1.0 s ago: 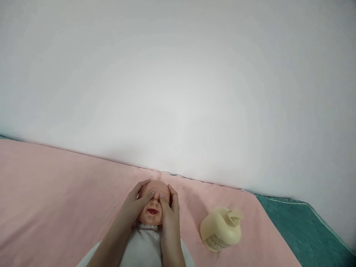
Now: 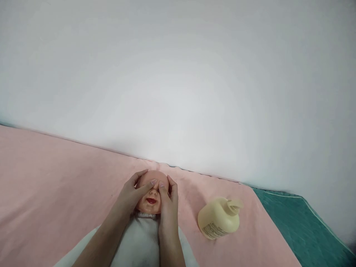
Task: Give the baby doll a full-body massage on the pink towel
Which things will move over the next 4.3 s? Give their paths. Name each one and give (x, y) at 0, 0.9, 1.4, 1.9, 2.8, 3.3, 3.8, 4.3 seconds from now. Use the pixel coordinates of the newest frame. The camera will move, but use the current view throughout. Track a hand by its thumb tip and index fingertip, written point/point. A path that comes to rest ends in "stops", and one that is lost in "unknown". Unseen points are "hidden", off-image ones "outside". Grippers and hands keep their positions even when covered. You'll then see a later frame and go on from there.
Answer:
left hand: (154, 178)/(148, 171) (152, 174)/(149, 171) (151, 175)/(148, 170) (149, 172)/(149, 170) (145, 170)/(147, 169) (154, 178)/(148, 172) (146, 174)/(148, 170) (154, 179)/(148, 171)

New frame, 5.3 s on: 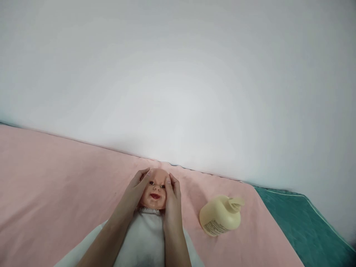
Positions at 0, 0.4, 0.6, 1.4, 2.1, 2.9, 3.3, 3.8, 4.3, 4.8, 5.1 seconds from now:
baby doll in white outfit: (147, 232) (146, 233) (146, 232) (145, 248) (146, 228) (145, 233) stops
left hand: (151, 170)/(151, 169) (156, 176)/(150, 170) (153, 173)/(150, 170) (148, 180)/(146, 169) (149, 194)/(146, 174) (148, 192)/(144, 173) (149, 196)/(144, 174) (143, 187)/(143, 173) (149, 195)/(144, 173) (142, 187)/(144, 173) (142, 186)/(143, 174)

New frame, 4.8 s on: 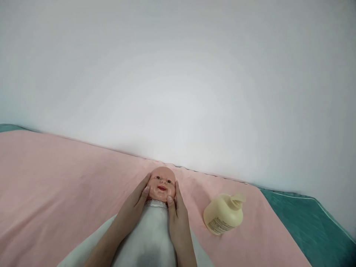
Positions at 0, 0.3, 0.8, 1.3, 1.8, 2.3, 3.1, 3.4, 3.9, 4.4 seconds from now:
left hand: (149, 185)/(150, 173) (149, 184)/(150, 174) (156, 192)/(150, 174) (148, 184)/(150, 174) (155, 190)/(149, 174) (155, 191)/(150, 173) (156, 191)/(150, 173) (156, 192)/(150, 173) (149, 186)/(150, 173) (157, 191)/(150, 173)
right hand: (171, 193)/(177, 181) (173, 192)/(177, 181) (166, 196)/(177, 181) (176, 190)/(176, 182) (164, 195)/(177, 181) (170, 194)/(176, 181) (166, 195)/(177, 181) (166, 196)/(176, 181) (173, 192)/(177, 181) (172, 193)/(177, 181)

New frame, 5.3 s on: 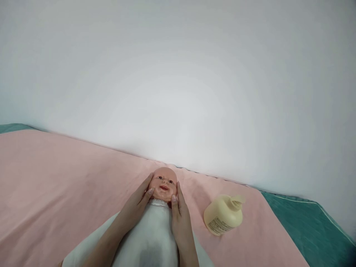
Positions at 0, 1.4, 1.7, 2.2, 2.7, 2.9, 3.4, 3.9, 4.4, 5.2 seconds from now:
baby doll in white outfit: (154, 230) outside outside outside outside outside outside outside (146, 263) (152, 260)
left hand: (152, 187)/(151, 173) (237, 189)/(231, 204) (233, 188)/(229, 203) (221, 186)/(218, 206) unknown
right hand: (175, 192)/(178, 182) (255, 220)/(241, 197) (246, 214)/(236, 192) (247, 215)/(239, 194) (194, 209)/(169, 181) (193, 208)/(164, 183) (150, 233)/(133, 206) outside/(113, 233) outside/(173, 212) outside/(178, 217)

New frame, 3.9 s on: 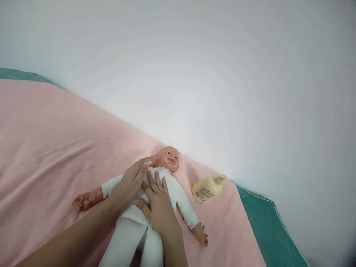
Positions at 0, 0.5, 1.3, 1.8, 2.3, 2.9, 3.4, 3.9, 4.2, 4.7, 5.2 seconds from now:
baby doll in white outfit: (144, 203) (154, 203) (157, 203) (155, 199) (151, 200) (154, 197) stops
left hand: (147, 161)/(154, 158) (168, 197)/(171, 190) (166, 203)/(170, 180) (149, 176)/(152, 168) (146, 174)/(147, 166) (164, 230)/(180, 221) (160, 223)/(174, 191) (138, 219)/(150, 172) (133, 218)/(147, 173) (136, 220)/(148, 171) (149, 211)/(171, 204)
right hand: (134, 199)/(139, 177) (161, 215)/(176, 178) (169, 220)/(179, 182) (146, 229)/(145, 198) (148, 203)/(159, 175) (165, 225)/(176, 180) (163, 223)/(176, 180) (152, 237)/(166, 182) (141, 228)/(142, 190) (155, 214)/(169, 177) (163, 227)/(174, 182)

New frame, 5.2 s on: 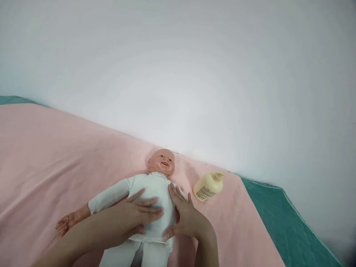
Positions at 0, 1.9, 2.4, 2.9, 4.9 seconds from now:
baby doll in white outfit: (150, 208) (149, 213) (149, 211) (148, 217) (149, 211)
right hand: (160, 238)/(171, 185) (181, 236)/(181, 188) (210, 250)/(203, 231) (211, 224)/(204, 200) unknown

